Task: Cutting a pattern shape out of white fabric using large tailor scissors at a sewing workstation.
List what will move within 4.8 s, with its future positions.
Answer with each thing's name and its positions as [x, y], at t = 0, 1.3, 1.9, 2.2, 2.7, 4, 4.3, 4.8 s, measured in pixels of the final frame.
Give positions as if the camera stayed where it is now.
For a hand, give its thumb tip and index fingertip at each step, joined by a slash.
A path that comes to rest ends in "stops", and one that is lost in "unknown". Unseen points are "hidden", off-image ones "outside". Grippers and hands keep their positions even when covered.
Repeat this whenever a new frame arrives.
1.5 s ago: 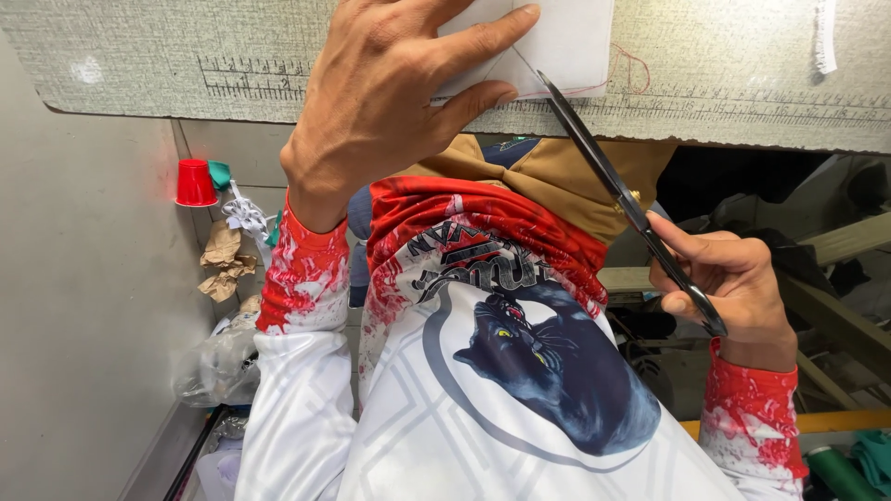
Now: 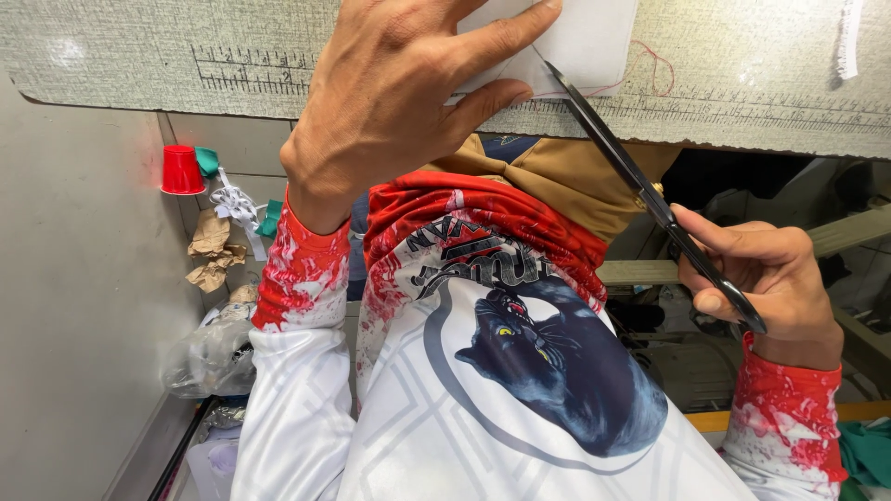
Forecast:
large black tailor scissors: [651, 199] [645, 197] [641, 187] [638, 187] [636, 189] [649, 214] [658, 212] [715, 182]
large notched white fabric piece: [557, 39] [553, 33] [551, 30] [549, 28] [547, 15] outside outside outside
left hand: [538, 81]/[547, 8] [533, 81]/[542, 3] [537, 84]/[545, 7] [536, 83]/[546, 5] [543, 81]/[550, 2] [528, 77]/outside outside outside
right hand: [698, 306]/[686, 209] [690, 304]/[676, 205] [691, 298]/[676, 196] [687, 300]/[671, 195] [684, 296]/[664, 195] [664, 291]/[662, 210] [683, 284]/[670, 201] [707, 291]/[719, 189]

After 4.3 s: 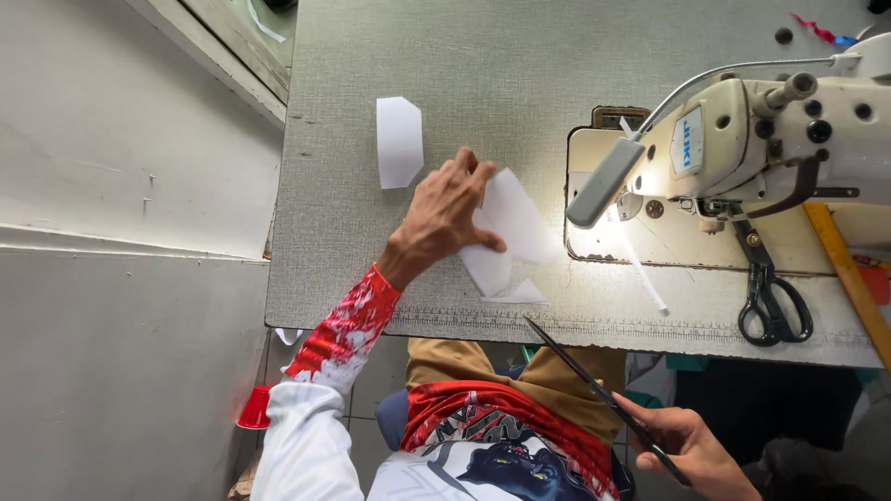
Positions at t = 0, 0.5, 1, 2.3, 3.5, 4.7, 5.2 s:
large black tailor scissors: [607, 398] [609, 362] [609, 395] [701, 340] [743, 348] stops
large notched white fabric piece: [497, 230] [488, 220] [451, 88] [604, 164] [726, 242] [716, 238] [711, 237]
left hand: [508, 256]/[493, 171] [485, 230]/[470, 196] [421, 110]/[402, 38] [584, 202]/[565, 133] [697, 270]/[695, 219] [695, 261]/[694, 214] [692, 264]/[690, 213]
right hand: [638, 452]/[618, 393] [628, 435]/[618, 369] [620, 456]/[614, 389] [694, 387]/[674, 370] [684, 457]/[756, 365] stops

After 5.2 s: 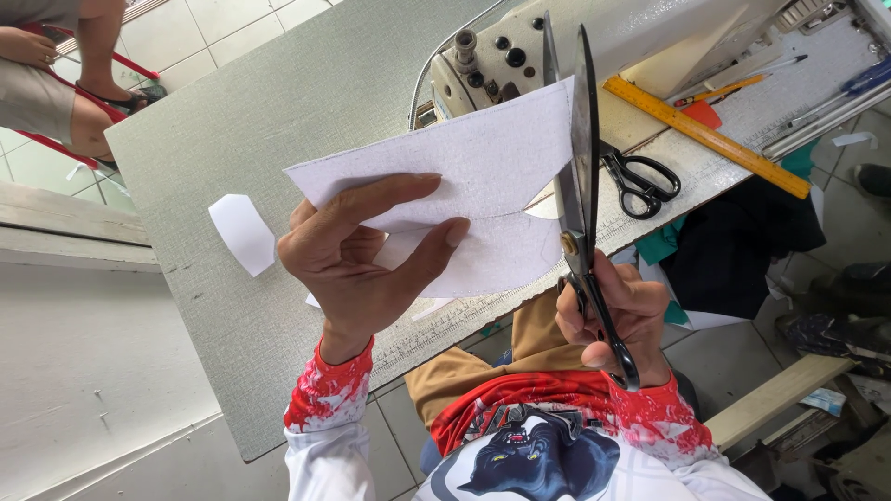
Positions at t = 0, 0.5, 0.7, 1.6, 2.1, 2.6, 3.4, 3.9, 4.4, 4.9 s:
large black tailor scissors: [578, 248] [575, 243] [577, 236] [707, 142] outside [261, 9] [168, 94] [304, 155] [443, 275] [486, 281]
large notched white fabric piece: [457, 192] [450, 188] [445, 194] [539, 249] [284, 205] [179, 163] outside outside [196, 182] [253, 176]
left hand: [464, 218]/[424, 186] [462, 214]/[425, 182] [448, 222]/[428, 202] [339, 262]/[375, 128] [475, 364]/[468, 221] [225, 172]/[246, 135] outside [45, 222]/[19, 189] [263, 167]/[256, 122] [369, 189]/[327, 157]
right hand: [592, 360]/[595, 252] [574, 350]/[588, 250] [562, 336]/[584, 242] [607, 241]/[667, 158] [427, 184]/outside [271, 174]/[284, 12] [256, 250]/[213, 81] [384, 286]/[324, 157] [493, 362]/[457, 281] [511, 360]/[488, 271]

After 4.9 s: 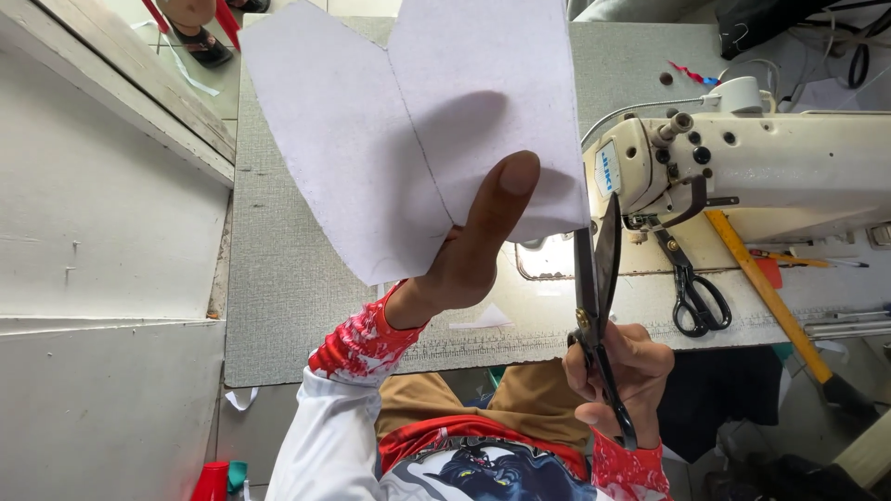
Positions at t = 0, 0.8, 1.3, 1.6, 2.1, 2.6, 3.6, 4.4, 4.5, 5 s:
large notched white fabric piece: [422, 132] [430, 139] [419, 143] [415, 144] [416, 148] [411, 150] [409, 152] [402, 157] [399, 157] [395, 162]
left hand: [512, 195]/[499, 150] [534, 201]/[534, 162] [522, 187]/[522, 172] [516, 181]/[517, 169] [519, 190]/[522, 182] [500, 204]/[533, 196] [523, 212]/[534, 174] [455, 204]/[461, 185] [451, 205]/[458, 187] [444, 207]/[452, 192]
right hand: [578, 410]/[602, 321] [576, 409]/[604, 324] [573, 410]/[602, 326] [570, 408]/[597, 326] [571, 410]/[599, 326] [571, 411]/[598, 327] [569, 410]/[597, 325] [560, 394]/[589, 318] [558, 392]/[589, 319] [556, 386]/[591, 320]

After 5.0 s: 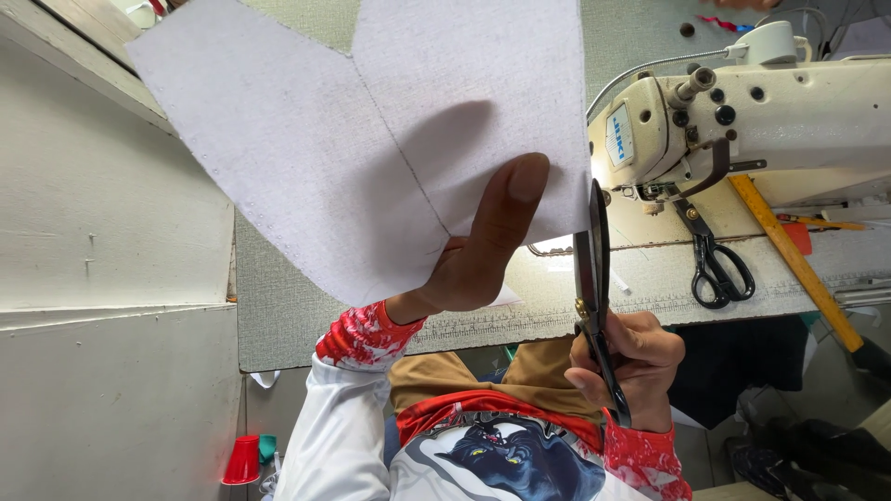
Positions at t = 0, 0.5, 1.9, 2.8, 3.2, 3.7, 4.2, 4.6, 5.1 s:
large black tailor scissors: [590, 315] [591, 310] [593, 317] [590, 302] [592, 298] [588, 297] [593, 299] [593, 297] [600, 297]
large notched white fabric piece: [393, 142] [389, 144] [406, 158] [424, 148] [422, 145] [418, 148] [424, 151] [434, 155] [449, 160]
left hand: [446, 187]/[453, 170] [443, 187]/[453, 174] [525, 188]/[534, 190] [543, 186]/[564, 184] [533, 175]/[557, 172] [461, 176]/[480, 176] [453, 174]/[477, 176] [469, 175]/[500, 179] [508, 196]/[556, 206]
right hand: [566, 373]/[602, 305] [564, 364]/[599, 304] [567, 369]/[599, 309] [566, 356]/[594, 301] [565, 356]/[597, 297] [560, 350]/[593, 294] [561, 362]/[594, 298] [558, 355]/[594, 296] [564, 361]/[599, 294]

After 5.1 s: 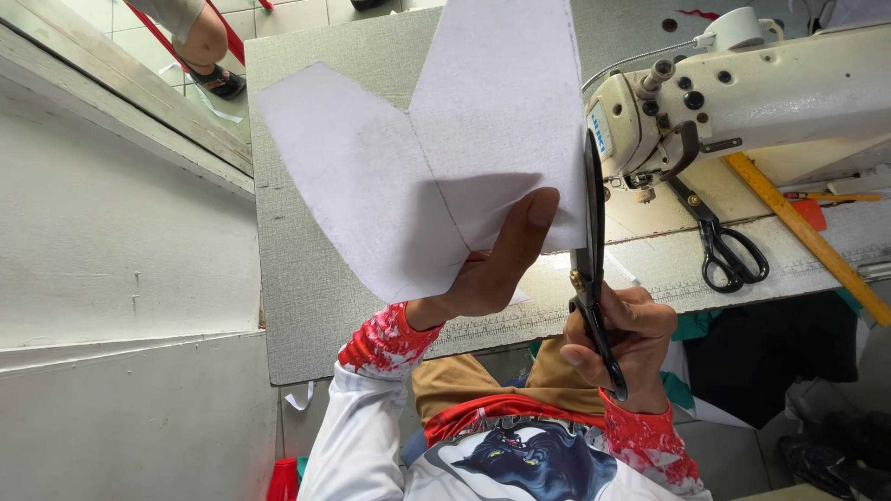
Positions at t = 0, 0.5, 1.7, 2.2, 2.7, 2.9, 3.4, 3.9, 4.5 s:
large black tailor scissors: [588, 283] [587, 282] [590, 278] [597, 277] [590, 283] [592, 290] [554, 314] [558, 314] [566, 326]
large notched white fabric piece: [437, 170] [436, 171] [452, 172] [468, 174] [458, 174] [452, 201] [424, 238] [444, 272] [453, 282]
left hand: [495, 197]/[540, 202] [504, 214]/[542, 214] [510, 197]/[550, 216] [494, 210]/[546, 222] [503, 209]/[532, 233] [502, 228]/[519, 251] [515, 274]/[499, 290] [522, 282]/[498, 291] [529, 299]/[509, 303]
right hand: [561, 348]/[585, 279] [559, 342]/[583, 281] [559, 342]/[585, 277] [561, 352]/[590, 276] [562, 359]/[583, 280] [570, 365]/[589, 283] [554, 398]/[559, 321] [557, 392]/[561, 314] [548, 393]/[560, 326]

